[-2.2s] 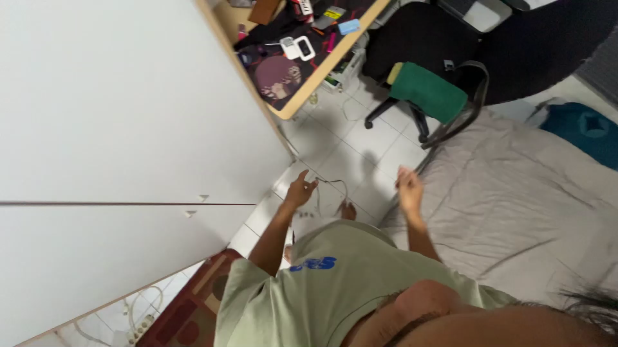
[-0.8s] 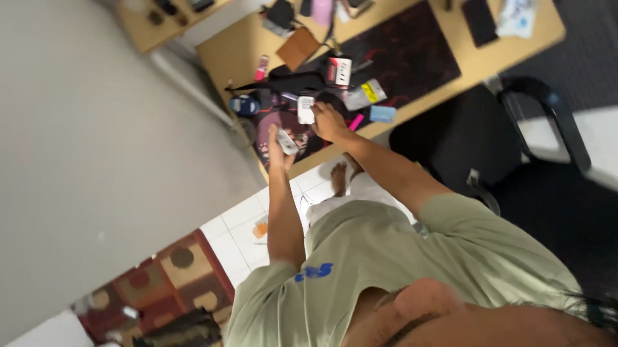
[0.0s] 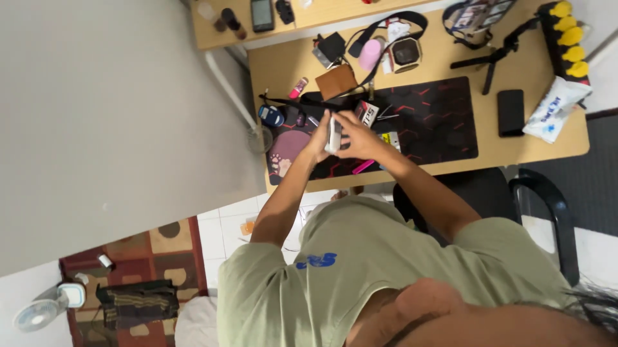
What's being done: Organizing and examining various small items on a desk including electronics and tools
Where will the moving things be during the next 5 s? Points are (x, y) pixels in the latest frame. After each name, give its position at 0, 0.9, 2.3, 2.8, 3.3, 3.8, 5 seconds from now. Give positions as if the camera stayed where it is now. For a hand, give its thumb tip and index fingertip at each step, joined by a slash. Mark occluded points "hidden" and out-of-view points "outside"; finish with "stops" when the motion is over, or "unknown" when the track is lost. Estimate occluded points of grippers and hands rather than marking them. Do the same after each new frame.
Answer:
white pocket modem with black face: (333, 135) (370, 104) (345, 6) stops
red, black and white small box: (366, 114) (366, 114) (364, 109) (365, 111) outside hidden hidden
left hand: (328, 108)/(345, 118) (369, 119)/(372, 111) (346, 139)/(336, 129) (362, 108)/(353, 99) (353, 107)/(348, 106) (342, 120)/(338, 121) (305, 25)/(300, 16)
right hand: (335, 156)/(331, 113) (378, 112)/(380, 92) (355, 127)/(368, 92) (367, 119)/(375, 101) (499, 31)/(489, 27) (436, 57)/(435, 60) (380, 131)/(379, 111)

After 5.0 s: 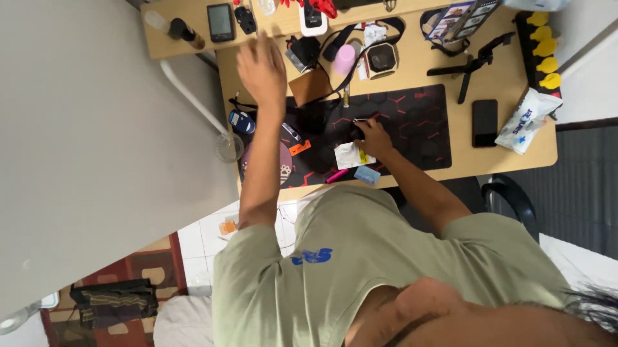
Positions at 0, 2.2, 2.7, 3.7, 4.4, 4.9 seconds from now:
silver pouch with yellow label: (353, 155) (353, 155) (353, 155) (331, 140) (278, 167) (336, 144)
light blue card: (367, 174) (367, 174) (367, 174) (380, 158) (391, 161) (391, 161)
left hand: (269, 41)/(263, 32) (309, 146)/(287, 126) (337, 161)/(330, 153) (326, 151)/(318, 146) (277, 173)/(266, 169) (333, 155)/(332, 160)
right hand: (355, 141)/(354, 121) (616, 50)/outside (385, 169)/(389, 158) (376, 161)/(382, 156) (351, 157)/(357, 152) (361, 151)/(361, 141)

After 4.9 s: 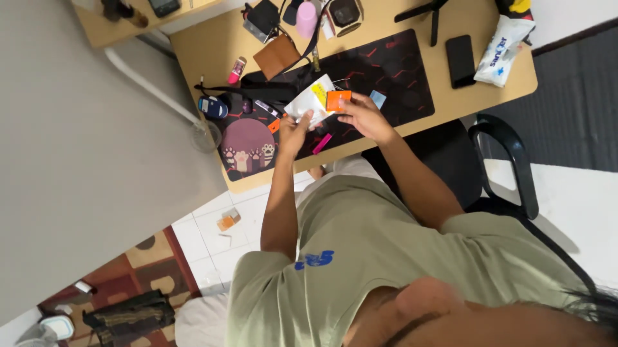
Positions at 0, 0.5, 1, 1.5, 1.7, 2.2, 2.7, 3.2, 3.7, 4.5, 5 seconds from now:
silver pouch with yellow label: (311, 102) (317, 128) (331, 117) (326, 84) (337, 90) (355, 90) (359, 78) (339, 88) (347, 76) (347, 133) (347, 124)
small orange square case: (338, 100) (342, 111) (374, 112) (354, 110) (350, 113) (360, 115) (362, 121) (361, 124) (361, 119) (362, 111) (354, 118)
left hand: (310, 114)/(311, 120) (321, 119)/(326, 115) (322, 99)/(325, 112) (321, 94)/(327, 80) (342, 117)/(343, 109) (343, 100)/(347, 88) (344, 95)/(343, 85) (349, 95)/(345, 89) (351, 86)/(353, 85) (348, 110)/(353, 107) (343, 107)/(342, 105)
right hand: (338, 103)/(336, 95) (344, 116)/(344, 110) (367, 99)/(363, 99) (346, 91)/(348, 92) (342, 90)/(341, 88) (352, 92)/(351, 102) (346, 108)/(344, 100) (342, 106)/(343, 96) (356, 75)/(358, 74) (356, 114)/(357, 106) (351, 122)/(349, 113)

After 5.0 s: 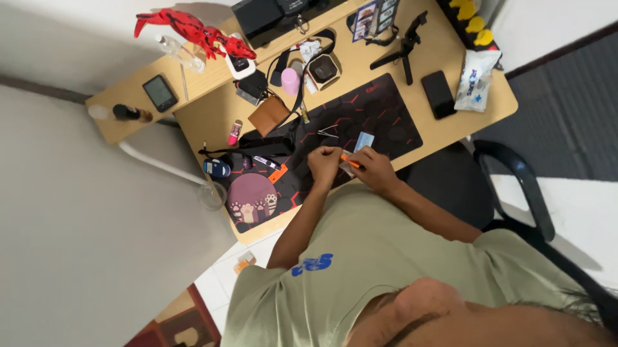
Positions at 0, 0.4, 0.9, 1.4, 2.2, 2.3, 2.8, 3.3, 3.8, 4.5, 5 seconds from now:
silver pouch with yellow label: (346, 167) (348, 170) (349, 164) (346, 147) (359, 107) (358, 102) (351, 98) outside outside stops
light blue card: (364, 142) (364, 142) (364, 142) (364, 142) (364, 142) (364, 142) (364, 142) (364, 142) (364, 142) (363, 142) (313, 120)
small orange square case: (351, 161) (354, 151) (353, 153) (355, 137) hidden hidden hidden outside outside outside outside
left hand: (340, 152)/(339, 149) (348, 151)/(348, 148) (342, 145)/(340, 143) (343, 140)/(346, 137) (355, 121)/(351, 110) (352, 112)/(350, 103) (350, 93)/(349, 90) (352, 96)/(343, 76) (285, 174)/(273, 167) (274, 121)/(274, 99) (273, 116)/(261, 106)
right hand: (349, 165)/(345, 157) (353, 154)/(350, 148) (349, 157)/(348, 150) (347, 142)/(351, 132) (363, 100)/(361, 76) (364, 93)/(364, 75) (346, 92)/(350, 72) (359, 5)/(354, 1) (352, 75)/(352, 73) (363, 147)/(370, 131) (314, 120)/(320, 108)

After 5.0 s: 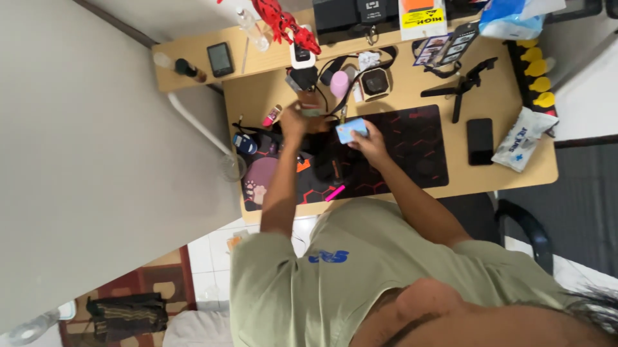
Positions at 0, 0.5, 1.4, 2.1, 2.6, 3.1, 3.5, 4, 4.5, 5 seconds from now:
light blue card: (351, 131) (336, 120) hidden hidden hidden hidden hidden hidden hidden hidden
brown leather wallet: (311, 112) (321, 113) (345, 133) (336, 145) (209, 38) (234, 49) (240, 54) stops
long black belt: (272, 136) (272, 136) (272, 136) (272, 136) (272, 136) (272, 136) (272, 136) (308, 163) (273, 162) (351, 158)
left hand: (313, 115)/(305, 102) (318, 123)/(326, 124) (357, 149)/(333, 117) (354, 143)/(349, 134) (227, 52)/(207, 43) (243, 80)/(244, 60) (298, 156)/(307, 135) (303, 150)/(306, 155) (99, 264)/(90, 255) (350, 151)/(346, 135)
right hand: (352, 130)/(361, 120) (338, 120)/(352, 103) (344, 127)/(345, 120) (350, 143)/(346, 122) (361, 161)/(368, 140) (369, 165)/(370, 154) (346, 159)/(347, 150) (315, 156)/(329, 123) (425, 93)/(420, 83) (357, 160)/(358, 137)

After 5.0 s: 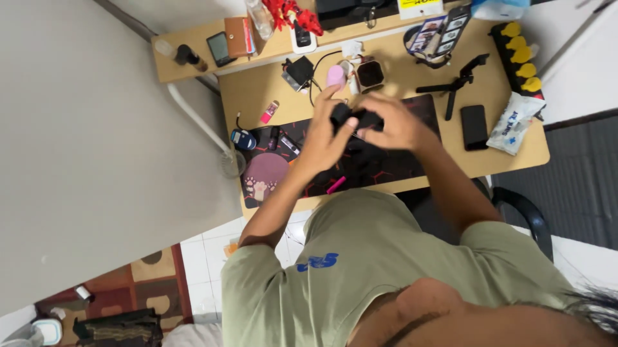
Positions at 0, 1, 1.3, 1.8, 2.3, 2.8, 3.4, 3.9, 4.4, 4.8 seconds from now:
long black belt: (355, 119) (450, 241) (493, 332) outside outside outside outside outside hidden hidden
left hand: (351, 119)/(347, 104) (476, 245)/(491, 235) (519, 335)/(539, 323) (562, 312)/(566, 313) (533, 269)/(574, 244) (429, 271)/(434, 252) (447, 323)/(481, 323) (426, 296)/(433, 286) (327, 213)/(325, 205) (322, 186)/(317, 168)
right hand: (357, 134)/(357, 111) (438, 247)/(446, 236) outside outside outside outside outside (411, 342)/(421, 339) (426, 252)/(438, 244) (365, 197)/(368, 188)

